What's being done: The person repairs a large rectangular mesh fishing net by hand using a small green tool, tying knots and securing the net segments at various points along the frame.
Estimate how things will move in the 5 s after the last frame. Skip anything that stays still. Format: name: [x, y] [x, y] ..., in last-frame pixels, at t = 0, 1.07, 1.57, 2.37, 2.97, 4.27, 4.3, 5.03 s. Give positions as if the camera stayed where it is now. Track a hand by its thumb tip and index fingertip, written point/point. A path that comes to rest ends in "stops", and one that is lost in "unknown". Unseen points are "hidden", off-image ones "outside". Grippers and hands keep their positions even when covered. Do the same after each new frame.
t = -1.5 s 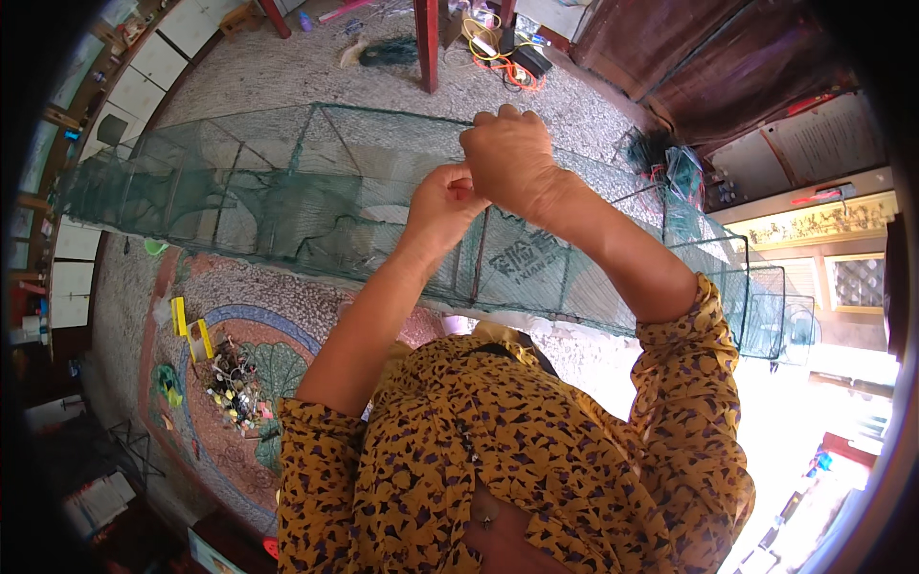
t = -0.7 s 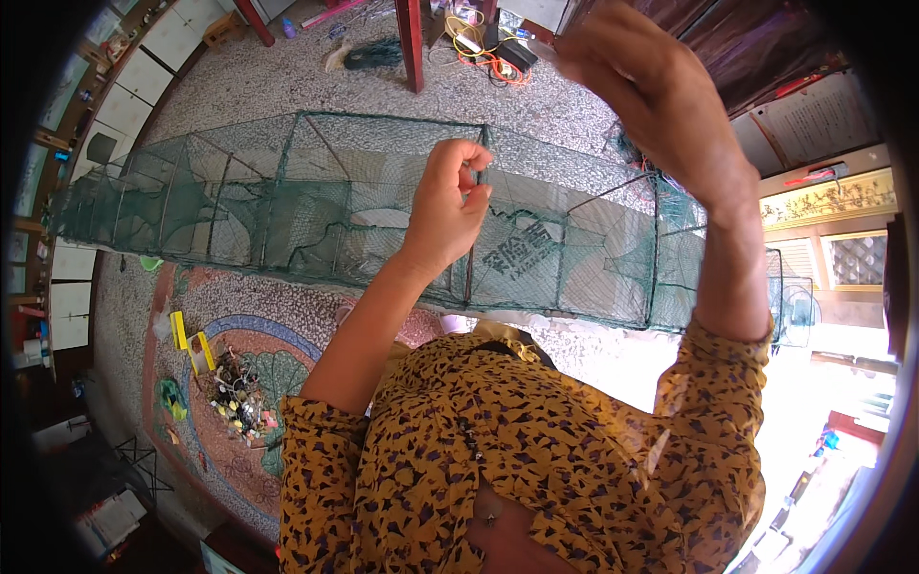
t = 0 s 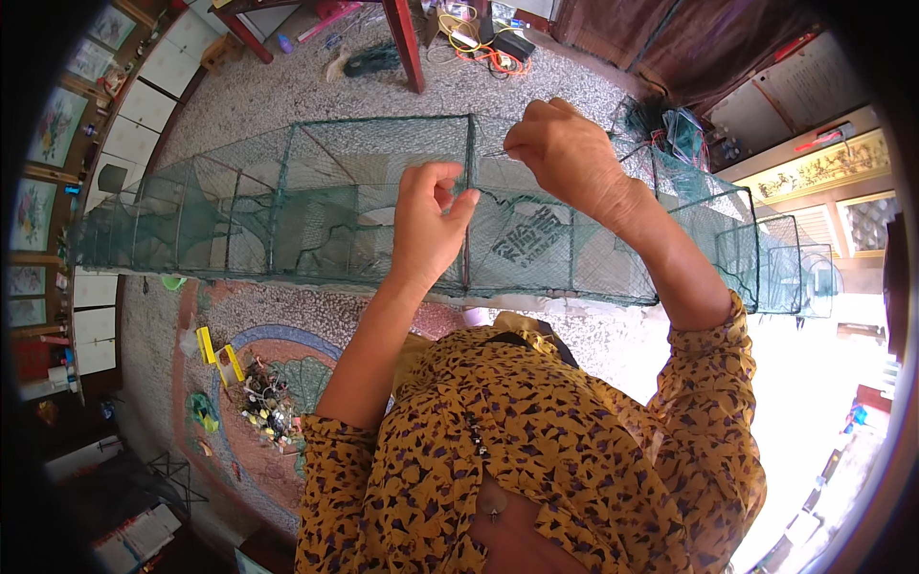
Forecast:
dark green netting needle with twine: [508, 152] [671, 7] [568, 95] [513, 149] hidden [523, 170] [521, 170] [546, 161]
left hand: [475, 195]/[461, 171] [490, 187]/[460, 152] [482, 189]/[481, 168] [490, 189]/[472, 172] [496, 188]/[479, 166] [483, 217]/[472, 186] [484, 217]/[471, 185] [493, 221]/[480, 189]
right hand: [520, 150]/[517, 145] outside unknown

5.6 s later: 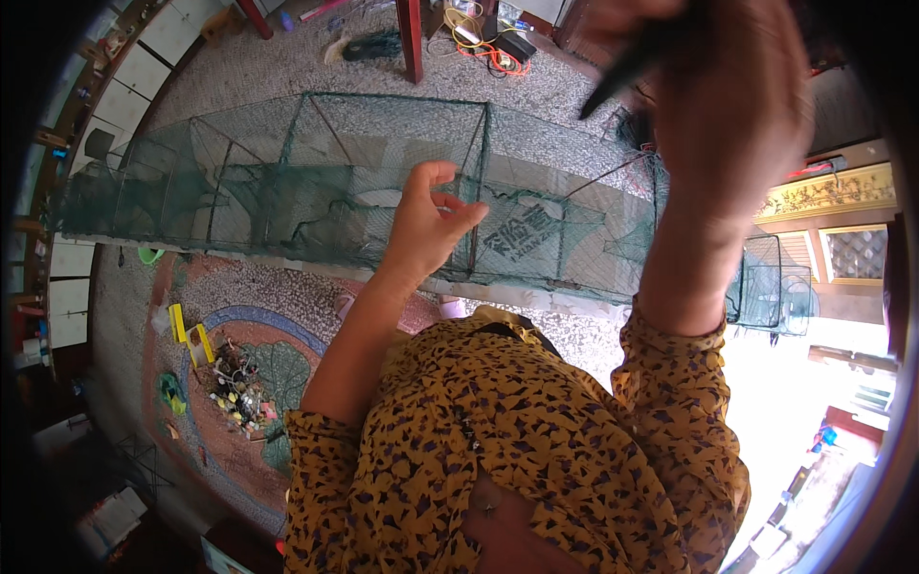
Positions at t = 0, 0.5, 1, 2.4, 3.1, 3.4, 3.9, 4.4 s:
dark green netting needle with twine: [646, 52] [713, 224] [535, 154] [635, 145] [532, 156] [517, 173] [485, 163] [491, 108]
left hand: [489, 207]/[456, 169] [477, 196]/[477, 164] [501, 184]/[483, 175] [497, 188]/[467, 156] [479, 192]/[479, 190] [484, 197]/[472, 185] [482, 206]/[471, 182] [487, 197]/[464, 157]
right hand: outside [808, 130]/[779, 136] [541, 154]/[543, 150] [768, 65]/[715, 43] [543, 156]/[544, 150] [524, 169]/[524, 166] [467, 166]/[474, 156] [476, 54]/[463, 58]

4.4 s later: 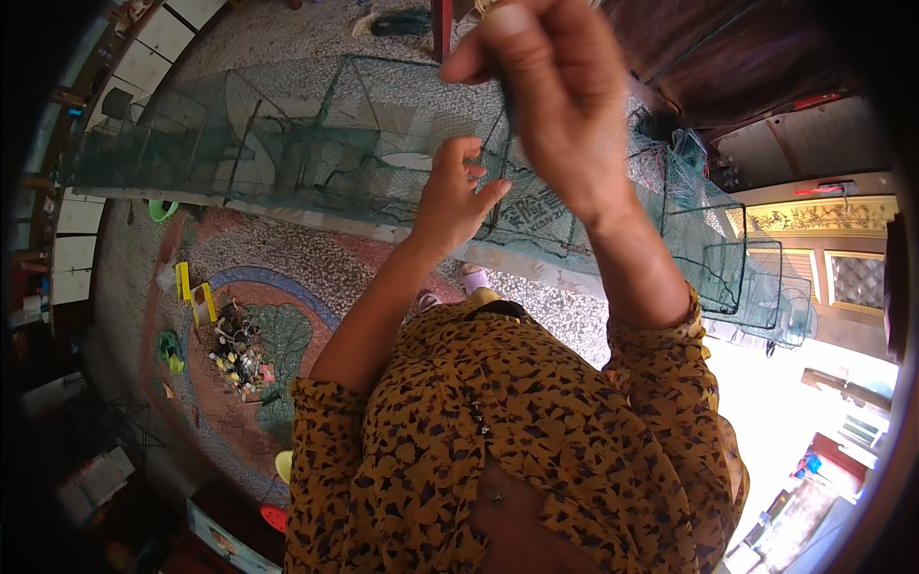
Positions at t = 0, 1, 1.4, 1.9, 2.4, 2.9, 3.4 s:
dark green netting needle with twine: [508, 89] [522, 162] [523, 149] [545, 140] [609, 116] [637, 155] [534, 168]
left hand: [504, 184]/[483, 140] [500, 183]/[483, 166] [498, 184]/[478, 165] [499, 185]/[482, 171] [505, 182]/[484, 137] [466, 184]/[472, 183] [480, 211]/[484, 216]
right hand: [494, 27]/[480, 31] [532, 162]/[531, 156] [507, 155]/[513, 139] [477, 158]/[475, 140] [647, 10]/[625, 3] [647, 148]/[646, 148] [544, 170]/[544, 163]

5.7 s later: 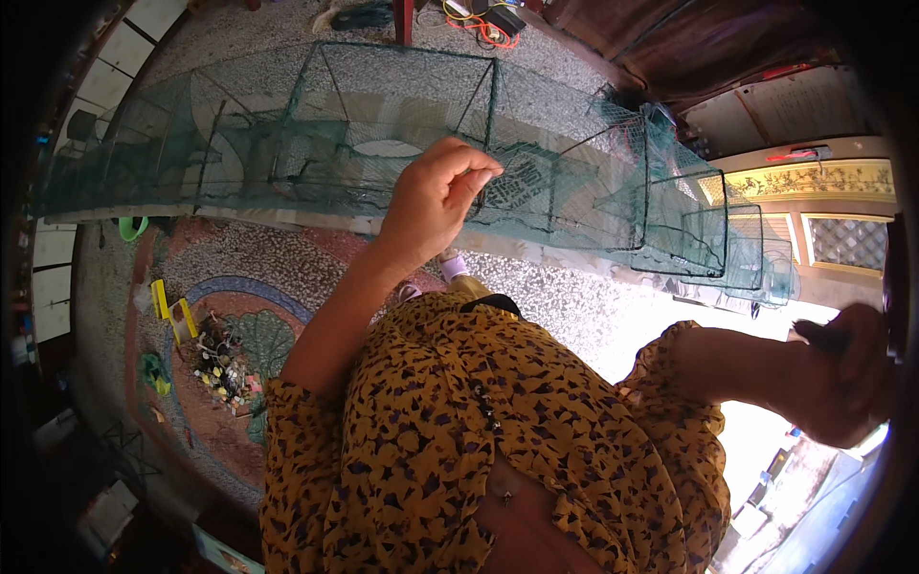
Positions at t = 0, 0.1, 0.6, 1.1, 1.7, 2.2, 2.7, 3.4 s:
dark green netting needle with twine: [829, 339] [766, 279] [528, 154] [488, 156] [561, 120] [724, 229] [802, 321] [521, 161]
left hand: [492, 180]/[500, 173] [473, 188]/[482, 188] [471, 209]/[479, 212] [472, 205]/[478, 210] [481, 197]/[483, 201] [467, 169]/[457, 137] [485, 179]/[496, 169] [458, 200]/[464, 200]

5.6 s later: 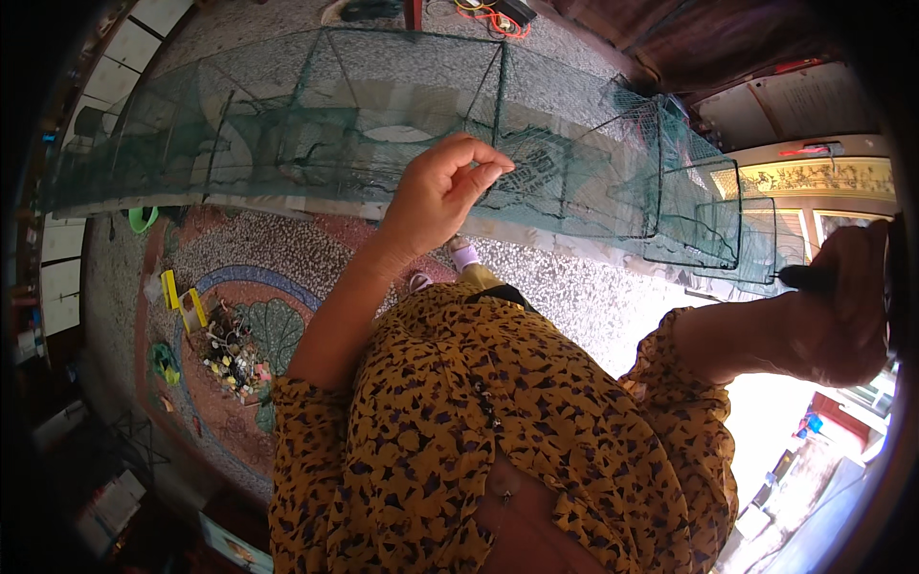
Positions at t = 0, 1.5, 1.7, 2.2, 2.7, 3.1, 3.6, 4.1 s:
dark green netting needle with twine: [813, 278] [505, 152] [500, 155] [572, 188] [722, 284] [759, 242] [547, 162] [529, 172]
left hand: [498, 173]/[506, 170] [472, 188]/[479, 192] [469, 188]/[478, 191] [463, 191]/[463, 180] [515, 199]/[530, 164] [488, 191]/[500, 192] [463, 199]/[475, 198] [460, 196]/[465, 196]

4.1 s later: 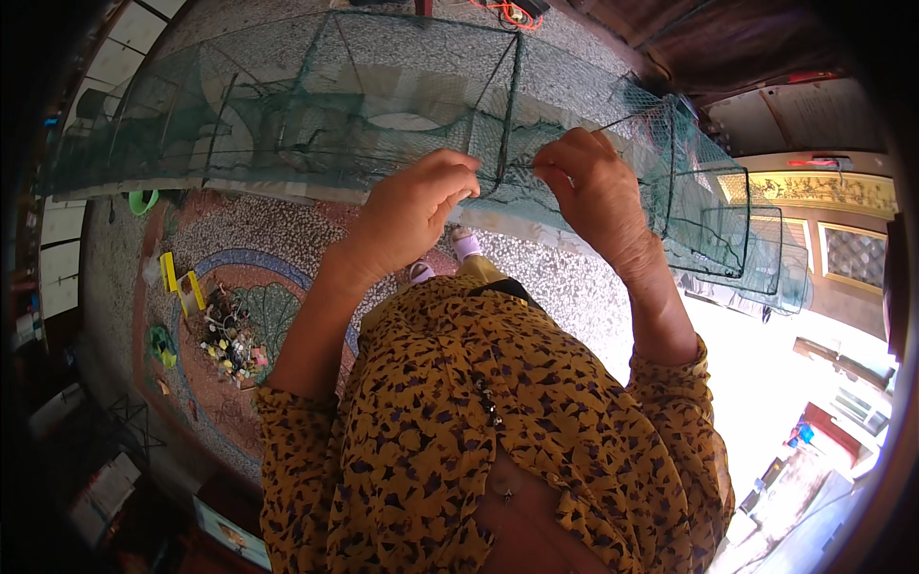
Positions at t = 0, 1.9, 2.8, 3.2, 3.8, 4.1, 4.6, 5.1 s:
dark green netting needle with twine: [537, 166] [748, 324] [546, 175] [524, 172] [504, 162] [552, 183] [720, 283] [595, 130]
left hand: [466, 188]/[471, 188] [513, 182]/[523, 155] [474, 198]/[480, 196] [466, 184]/[475, 185] [471, 186]/[479, 185] [460, 190]/[466, 178] [520, 191]/[529, 150] [504, 211]/[514, 207]

